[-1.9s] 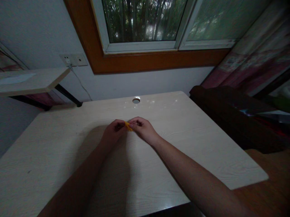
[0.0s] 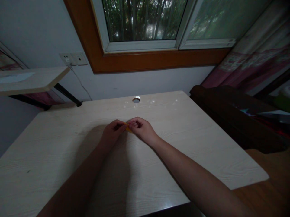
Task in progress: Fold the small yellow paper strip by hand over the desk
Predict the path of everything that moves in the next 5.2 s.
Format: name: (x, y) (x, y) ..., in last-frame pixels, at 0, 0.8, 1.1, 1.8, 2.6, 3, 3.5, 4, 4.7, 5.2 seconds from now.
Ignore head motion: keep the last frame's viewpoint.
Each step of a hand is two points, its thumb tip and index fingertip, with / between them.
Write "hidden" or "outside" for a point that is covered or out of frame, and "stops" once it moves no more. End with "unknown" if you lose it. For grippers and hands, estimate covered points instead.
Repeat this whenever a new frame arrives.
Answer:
right hand: (128, 127)/(128, 124) (132, 126)/(130, 128) (132, 125)/(130, 127) (129, 126)/(129, 125) (129, 125)/(130, 125) (129, 125)/(129, 126) (129, 126)/(130, 124) (128, 127)/(127, 128) (126, 130)/(125, 131) (127, 127)/(125, 131)

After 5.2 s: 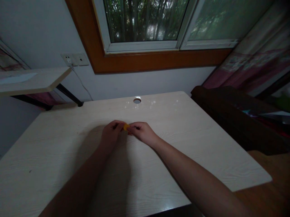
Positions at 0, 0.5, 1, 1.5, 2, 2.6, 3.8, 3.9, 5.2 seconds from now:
small folded yellow paper: (126, 127) (126, 126) (127, 128) (128, 127) (131, 128) (129, 127) (128, 127) (128, 127) (131, 122)
left hand: (123, 123)/(125, 125) (125, 125)/(126, 126) (126, 125)/(126, 129) (128, 128)/(128, 132) (132, 130)/(130, 133) (129, 127)/(129, 131) (127, 126)/(129, 129) (128, 126)/(129, 130) (129, 129)/(129, 127)
right hand: (128, 128)/(126, 132) (128, 128)/(128, 132) (129, 127)/(128, 128) (130, 125)/(129, 126) (131, 123)/(132, 128) (132, 123)/(132, 122) (130, 128)/(129, 128) (131, 128)/(130, 128) (134, 124)/(132, 125)

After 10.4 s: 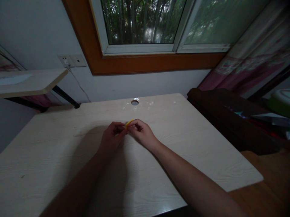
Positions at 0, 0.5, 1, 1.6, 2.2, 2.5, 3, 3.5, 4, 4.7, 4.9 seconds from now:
left hand: (127, 131)/(123, 126) (126, 130)/(123, 126) (125, 130)/(123, 125) (127, 131)/(123, 126) (128, 130)/(128, 130) (127, 131)/(127, 131) stops
right hand: (129, 129)/(129, 127) (130, 127)/(130, 125) (130, 127)/(131, 125) (130, 128)/(129, 126) (131, 127)/(128, 125) (131, 129)/(127, 128) (131, 127)/(129, 128) (129, 129)/(129, 127) (128, 128)/(131, 120) stops

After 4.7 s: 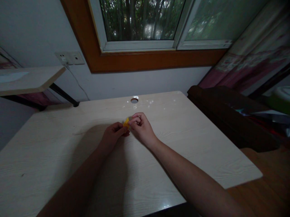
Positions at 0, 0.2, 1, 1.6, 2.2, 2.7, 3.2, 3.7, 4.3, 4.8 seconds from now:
right hand: (129, 122)/(133, 118) (130, 123)/(131, 118) (130, 122)/(133, 116) (129, 124)/(131, 116) (132, 121)/(132, 115) (130, 123)/(133, 114) (131, 122)/(135, 114) (131, 121)/(133, 116) (128, 126)/(127, 125) (128, 126)/(127, 125)

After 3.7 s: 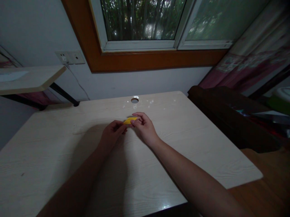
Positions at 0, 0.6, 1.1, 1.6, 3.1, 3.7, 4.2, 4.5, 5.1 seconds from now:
small folded yellow paper: (130, 121) (127, 125) (126, 126) (125, 127) (126, 129) (126, 129) stops
right hand: (132, 121)/(133, 116) (128, 126)/(128, 125) (128, 126)/(127, 125) (128, 127)/(127, 127) (130, 129)/(128, 128) (128, 127)/(129, 127) stops

